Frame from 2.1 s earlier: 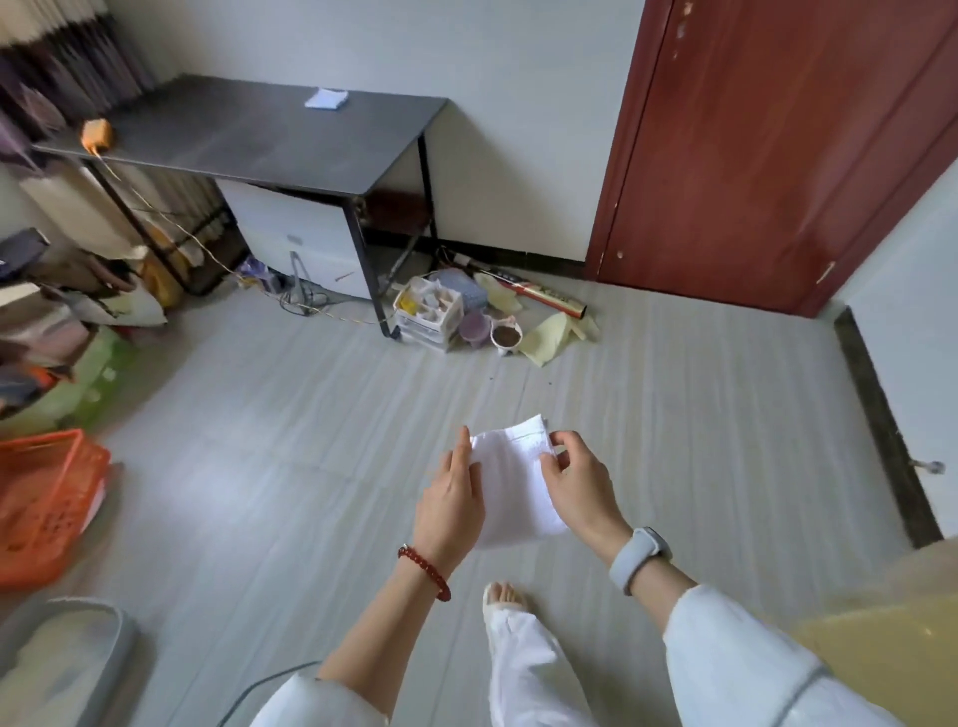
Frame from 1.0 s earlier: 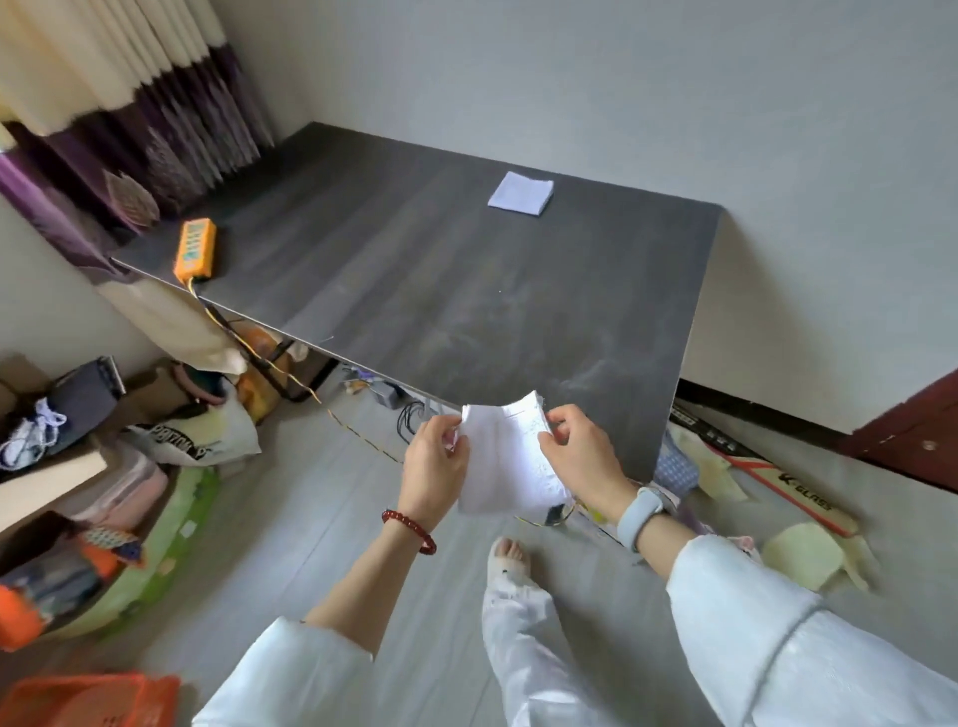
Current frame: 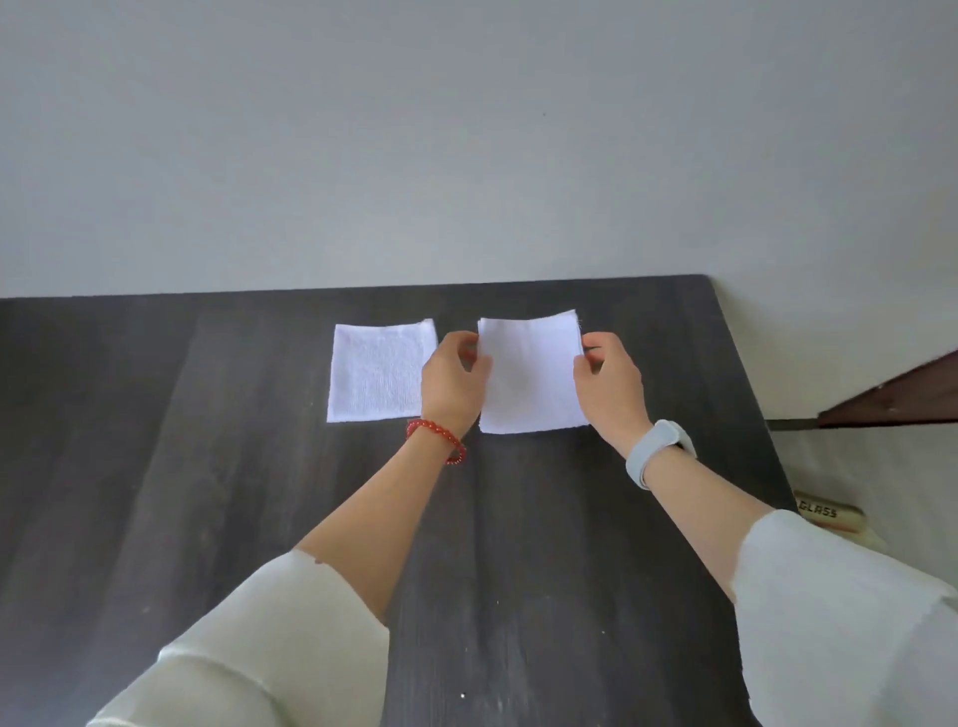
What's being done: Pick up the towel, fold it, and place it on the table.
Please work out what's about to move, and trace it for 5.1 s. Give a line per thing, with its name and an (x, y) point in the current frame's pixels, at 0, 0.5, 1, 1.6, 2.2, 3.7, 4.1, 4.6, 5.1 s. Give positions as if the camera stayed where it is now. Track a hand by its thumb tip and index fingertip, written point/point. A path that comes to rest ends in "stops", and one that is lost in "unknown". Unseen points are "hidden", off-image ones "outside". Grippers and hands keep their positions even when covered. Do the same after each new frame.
left hand: (482, 354)/(477, 339) (514, 399)/(497, 368) (526, 420)/(514, 380) unknown
right hand: (583, 356)/(578, 342) (558, 394)/(565, 365) (611, 410)/(600, 387) unknown

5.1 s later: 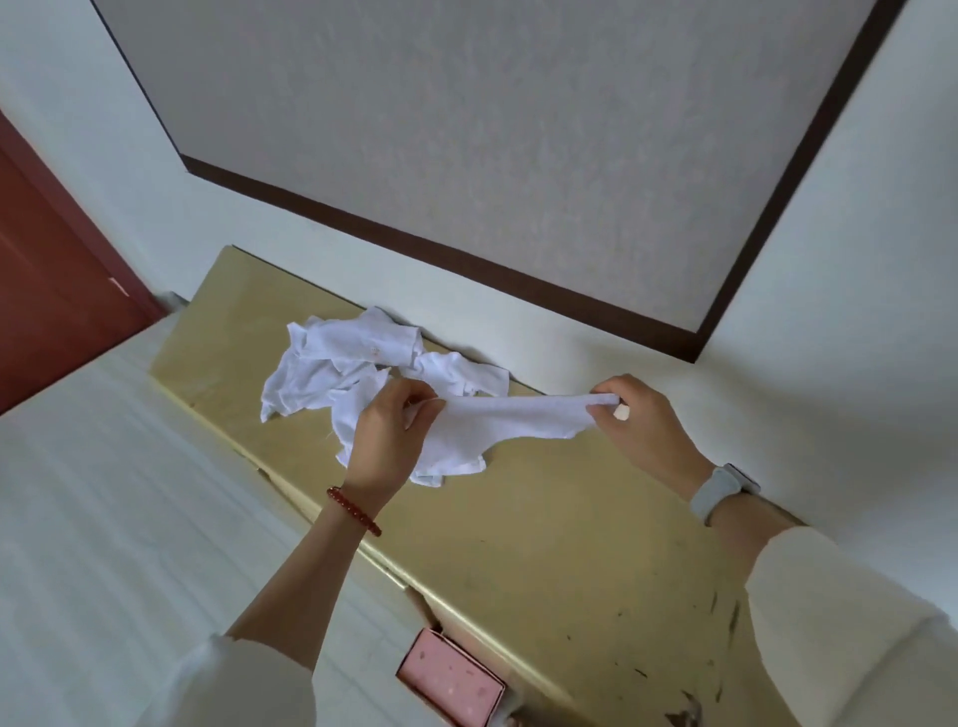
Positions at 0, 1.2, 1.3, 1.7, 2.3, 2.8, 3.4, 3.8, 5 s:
white towel: (501, 418) (586, 608) (586, 608) (582, 607) (583, 606) (578, 606) (581, 602) (570, 586) (536, 575)
left hand: (433, 399)/(430, 398) (503, 555)/(505, 552) (503, 554)/(506, 553) (504, 550)/(492, 549) (540, 555)/(540, 552) (534, 550)/(539, 556) (540, 577)/(543, 554) (545, 580)/(536, 542) (546, 682)/(546, 677)
right hand: (597, 403)/(593, 403) (667, 566)/(667, 587) (667, 568)/(667, 586) (666, 571)/(662, 566) (584, 560)/(579, 563) (584, 550)/(579, 561) (595, 593)/(585, 569) (593, 586)/(587, 563) (609, 662)/(615, 665)

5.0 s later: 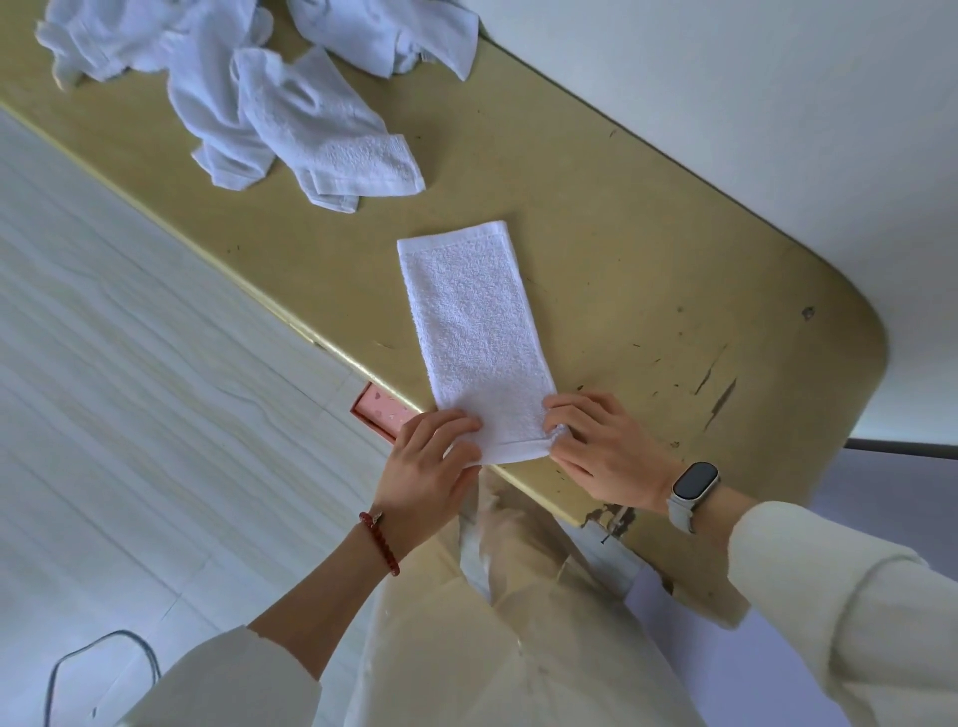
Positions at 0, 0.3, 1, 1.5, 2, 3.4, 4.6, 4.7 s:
white towel: (479, 342) (479, 342) (481, 333) (482, 364) (477, 337) (458, 323) stops
left hand: (475, 454)/(473, 452) (467, 450)/(470, 454) (470, 424)/(476, 421) (434, 379)/(456, 375) (417, 318)/(412, 309) (441, 340)/(433, 304) (456, 346)/(430, 305) (438, 332)/(416, 297)
right hand: (553, 440)/(560, 445) (551, 441)/(557, 440) (567, 423)/(561, 415) (546, 381)/(550, 377) (513, 282)/(512, 279) (490, 309)/(461, 278) (492, 281)/(495, 291) (493, 284)/(491, 286)

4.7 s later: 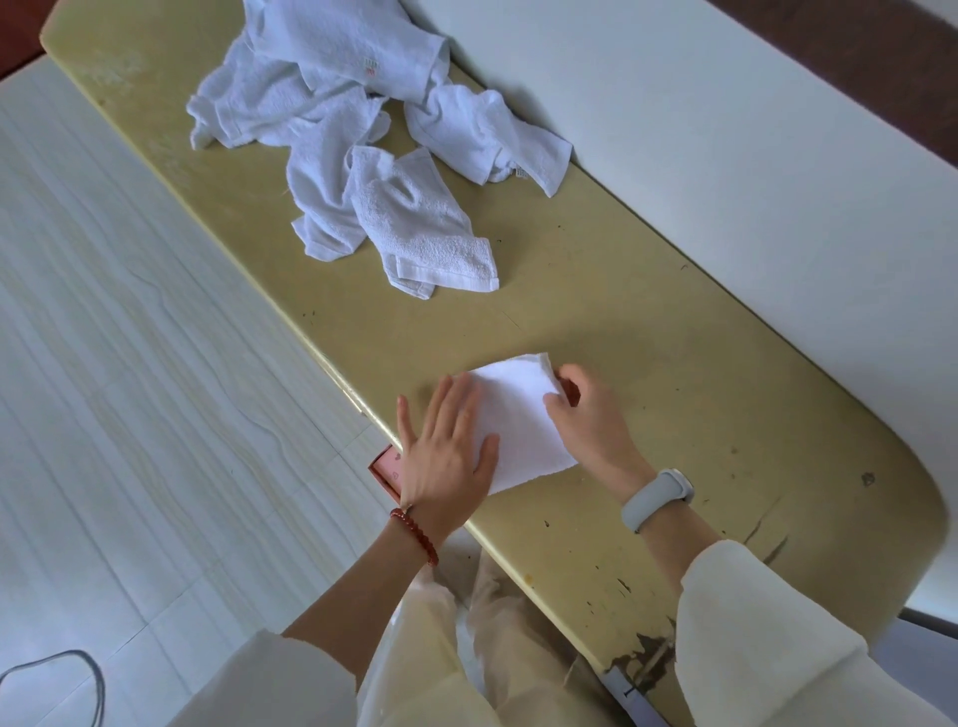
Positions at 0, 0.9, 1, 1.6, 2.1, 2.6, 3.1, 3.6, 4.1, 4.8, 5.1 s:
white towel: (512, 421) (418, 405) (350, 413) outside outside outside outside outside outside outside outside
left hand: (488, 431)/(471, 389) (356, 387)/(360, 393) (277, 398)/(279, 423) outside outside outside outside outside outside outside outside
right hand: (551, 395)/(550, 398) (444, 353)/(453, 376) (365, 357)/(367, 379) outside outside outside outside outside outside outside outside

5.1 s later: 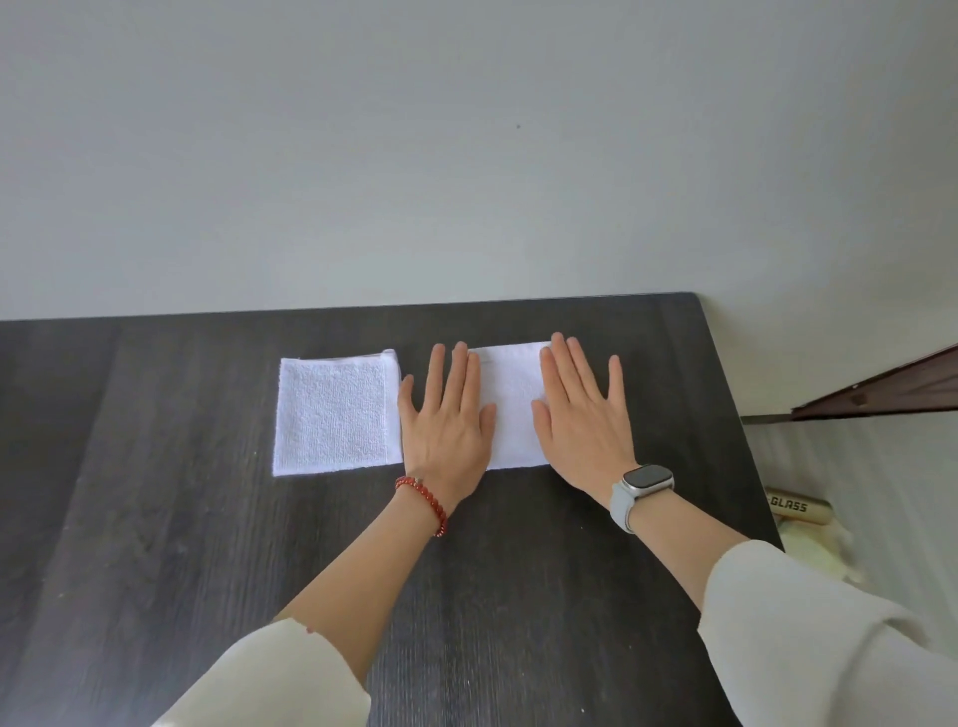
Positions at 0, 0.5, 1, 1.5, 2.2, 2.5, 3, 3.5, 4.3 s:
white towel: (513, 405) (530, 389) (530, 389) hidden hidden hidden hidden hidden hidden
left hand: (485, 402)/(466, 367) (553, 424)/(532, 377) outside unknown
right hand: (542, 401)/(553, 360) (662, 438)/(640, 412) unknown

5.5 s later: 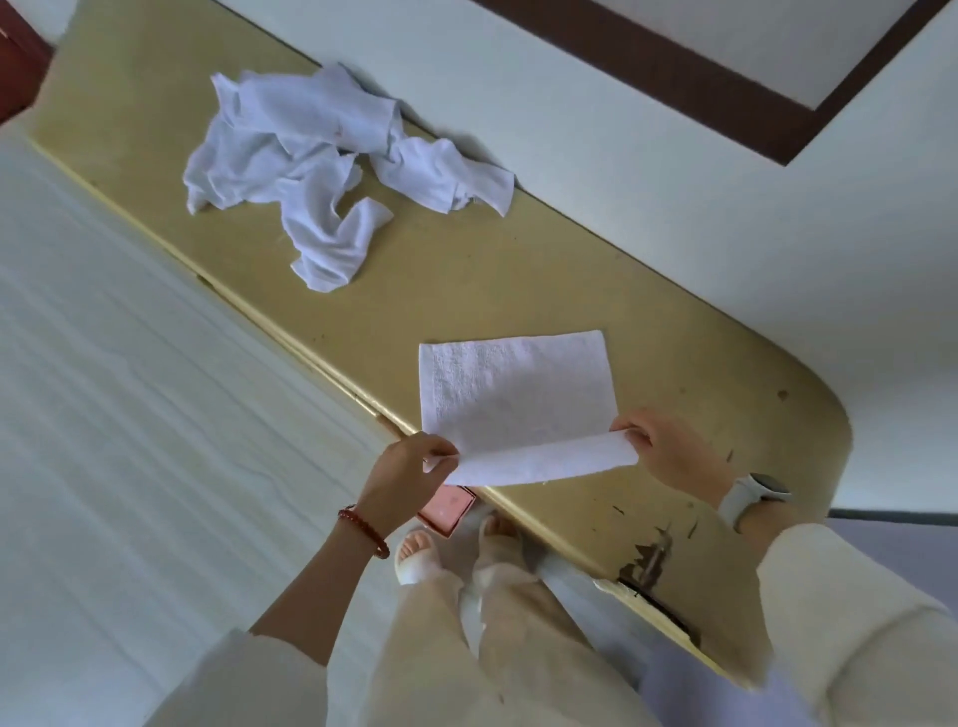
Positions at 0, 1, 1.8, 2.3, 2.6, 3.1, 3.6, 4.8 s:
white towel: (521, 409) (518, 387) (507, 387) (508, 384) (509, 384) (508, 373) (466, 370) (480, 375)
left hand: (452, 456)/(453, 453) (425, 343)/(424, 344) (422, 339)/(425, 337) (418, 327)/(418, 333) (427, 340)/(423, 330) (473, 362)/(454, 334) (469, 407)/(465, 405) (442, 375)/(438, 379)
right hand: (630, 428)/(611, 430) (591, 331)/(588, 333) (491, 336)/(493, 344) (492, 330)/(489, 336) (493, 367)/(483, 340) (559, 350)/(548, 339) (534, 441)/(530, 433) (527, 364)/(528, 364)

